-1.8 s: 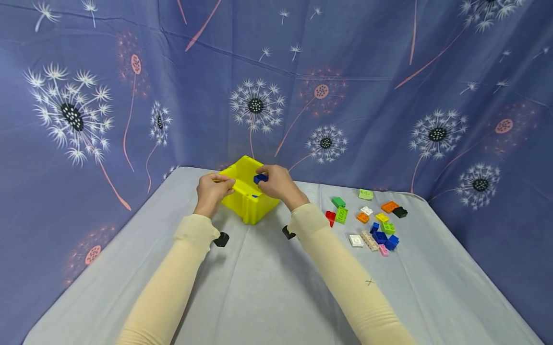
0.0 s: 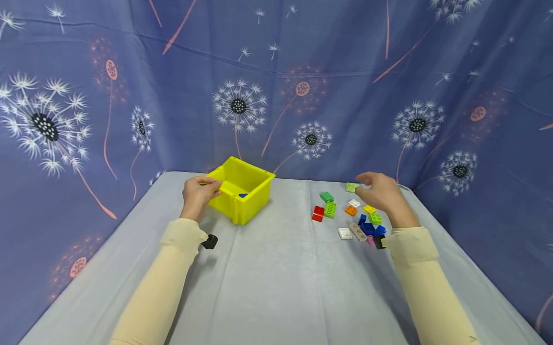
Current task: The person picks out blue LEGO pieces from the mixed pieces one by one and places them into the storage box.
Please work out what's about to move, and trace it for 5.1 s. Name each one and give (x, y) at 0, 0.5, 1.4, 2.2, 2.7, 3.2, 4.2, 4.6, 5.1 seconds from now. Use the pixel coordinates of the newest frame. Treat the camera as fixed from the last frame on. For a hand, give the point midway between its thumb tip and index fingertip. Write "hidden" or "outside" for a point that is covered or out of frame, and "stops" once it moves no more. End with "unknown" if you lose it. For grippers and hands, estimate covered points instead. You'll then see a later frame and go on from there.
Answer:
blue LEGO brick: (362, 219) (362, 219) hidden hidden hidden (357, 195) (340, 185) (322, 171) (295, 166)
right hand: (363, 185) (370, 207) (366, 221) (365, 218) (363, 207) (358, 198) (340, 185) (323, 170) (295, 165)

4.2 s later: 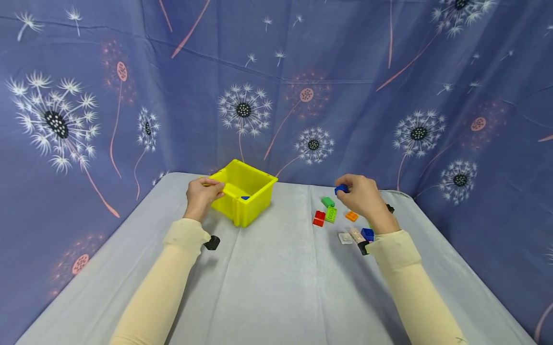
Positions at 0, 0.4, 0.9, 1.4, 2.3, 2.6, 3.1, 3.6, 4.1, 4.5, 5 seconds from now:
blue LEGO brick: (341, 189) (324, 175) (298, 169) (276, 167) (254, 173) (251, 178) (249, 185) hidden hidden hidden hidden
right hand: (342, 189) (325, 174) (298, 168) (276, 166) (255, 173) (253, 180) (251, 186) (252, 185) (268, 175) (292, 178) (331, 181)

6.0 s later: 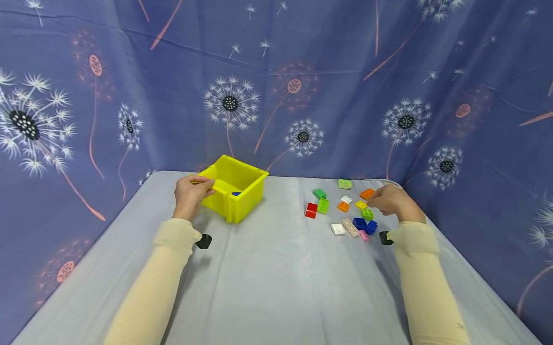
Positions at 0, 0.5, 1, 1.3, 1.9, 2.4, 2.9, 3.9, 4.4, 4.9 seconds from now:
blue LEGO brick: (371, 227) (371, 227) (371, 229) (372, 227) (371, 214) (362, 194) (355, 188) (329, 184) (310, 169) (291, 161)
right hand: (375, 205) (373, 222) (373, 229) (375, 229) (375, 213) (365, 195) (358, 189) (331, 185) (313, 169) (293, 161)

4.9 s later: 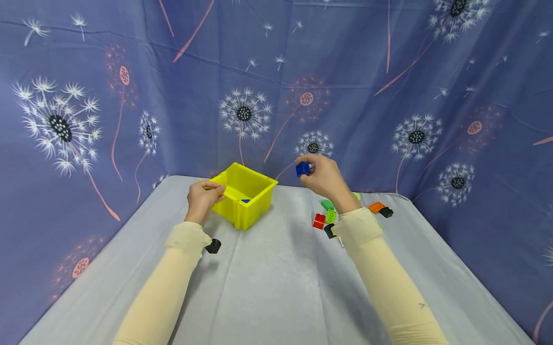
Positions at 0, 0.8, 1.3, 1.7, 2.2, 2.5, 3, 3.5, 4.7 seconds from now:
blue LEGO brick: (302, 170) (274, 160) (262, 166) (254, 172) (251, 179) (249, 182) hidden hidden hidden
right hand: (304, 170) (275, 160) (264, 166) (254, 173) (251, 180) (250, 183) (252, 183) (274, 174) (362, 196)

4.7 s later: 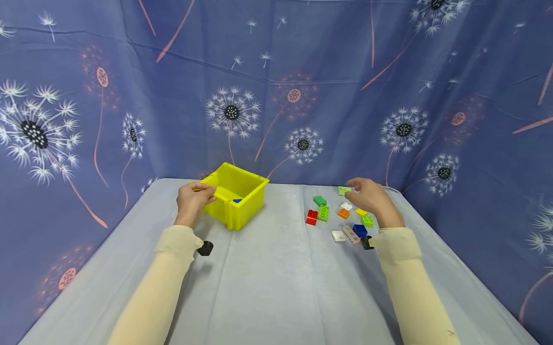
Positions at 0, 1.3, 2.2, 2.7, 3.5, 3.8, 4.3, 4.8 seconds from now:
blue LEGO brick: (360, 231) (360, 232) (353, 213) (342, 198) (315, 167) (298, 161) (272, 159) (251, 163)
right hand: (352, 191) (364, 230) (355, 210) (346, 193) (317, 166) (299, 161) (273, 159) (252, 163)

